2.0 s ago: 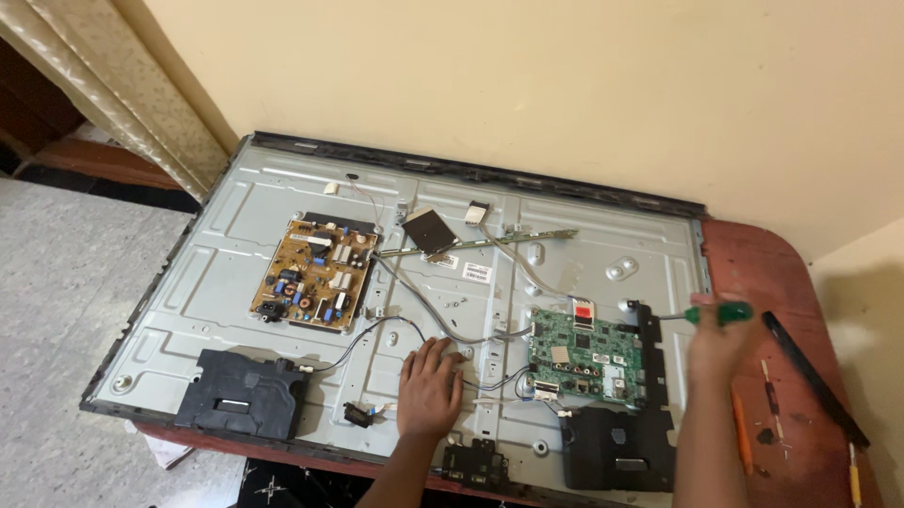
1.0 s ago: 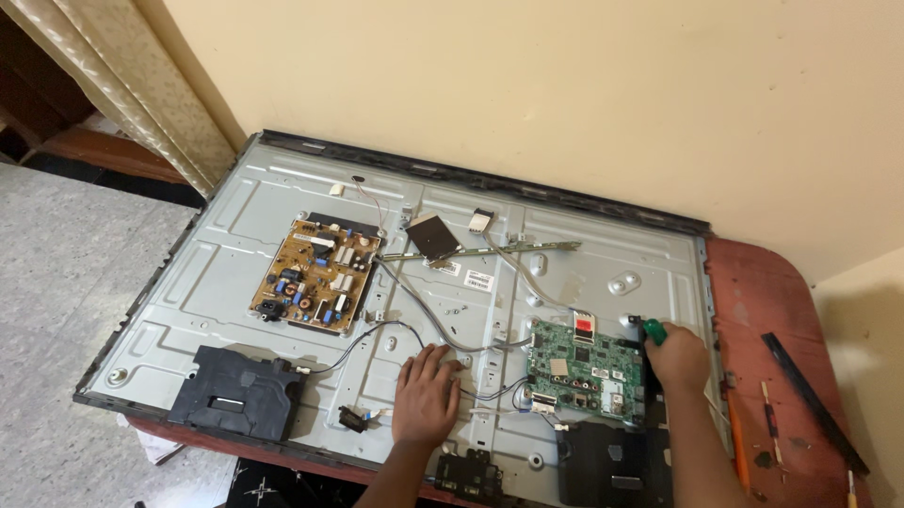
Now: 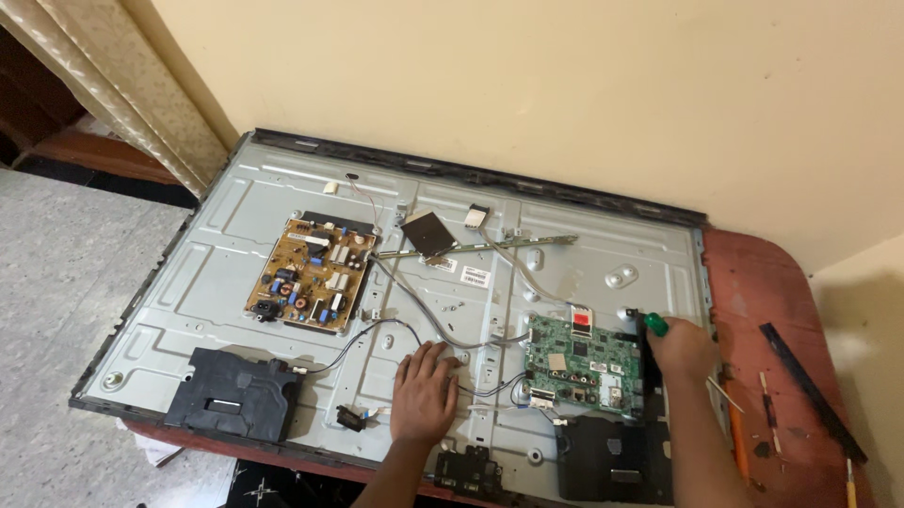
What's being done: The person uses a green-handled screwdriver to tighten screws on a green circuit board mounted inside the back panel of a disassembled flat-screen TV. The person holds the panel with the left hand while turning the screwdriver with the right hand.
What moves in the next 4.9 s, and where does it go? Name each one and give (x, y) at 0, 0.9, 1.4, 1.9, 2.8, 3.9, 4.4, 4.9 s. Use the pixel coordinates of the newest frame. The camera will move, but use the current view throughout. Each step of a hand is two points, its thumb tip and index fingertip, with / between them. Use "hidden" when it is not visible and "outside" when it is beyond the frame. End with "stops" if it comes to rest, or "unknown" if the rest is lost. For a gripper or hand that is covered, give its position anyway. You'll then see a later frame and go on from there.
green-handled screwdriver: (658, 326) (480, 302) (594, 269) (684, 296) (671, 288) stops
right hand: (651, 328)/(660, 324) (478, 310)/(483, 302) (568, 271)/(585, 277) (691, 281)/(727, 282) (656, 287)/(693, 264) (690, 269)/(697, 261) (682, 262)/(687, 251) (689, 265)/(699, 253)

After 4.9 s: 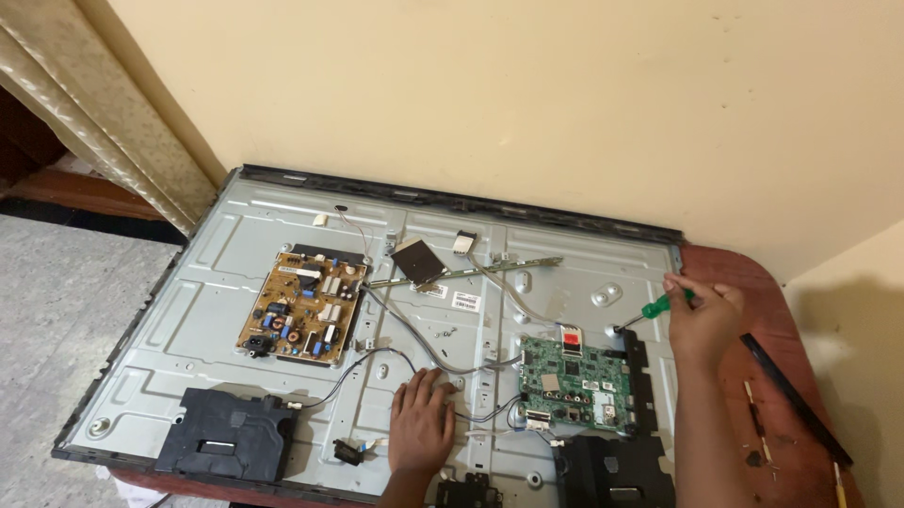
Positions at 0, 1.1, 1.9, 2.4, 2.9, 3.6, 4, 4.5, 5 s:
green-handled screwdriver: (654, 309) (656, 308) (656, 314) (650, 305) (650, 308) (651, 310) (651, 309) (649, 308) (704, 297)
right hand: (668, 284)/(676, 272) (683, 290)/(682, 278) (659, 286)/(674, 283) (663, 295)/(660, 278) (658, 290)/(662, 277) (664, 292)/(671, 276) (661, 291)/(676, 281) (657, 292)/(668, 279) (678, 297)/(699, 283)

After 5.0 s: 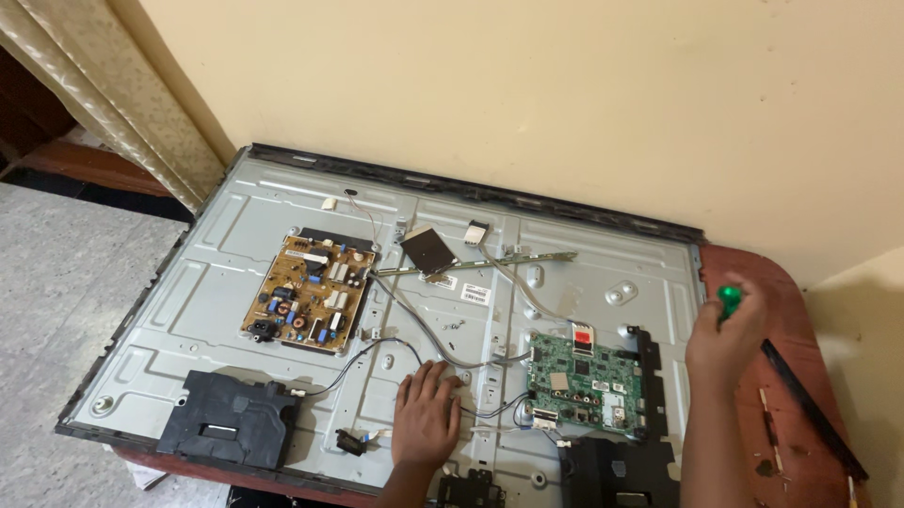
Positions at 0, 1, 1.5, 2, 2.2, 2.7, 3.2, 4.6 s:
green-handled screwdriver: (729, 301) (637, 325) (692, 294) (684, 315) (678, 312) (669, 313) (666, 312) (676, 314)
right hand: (701, 300)/(724, 286) (633, 333)/(637, 324) (679, 288)/(702, 298) (700, 290)/(695, 298) (693, 291)/(695, 295) (682, 288)/(687, 297) (674, 289)/(685, 292) (693, 300)/(698, 294)

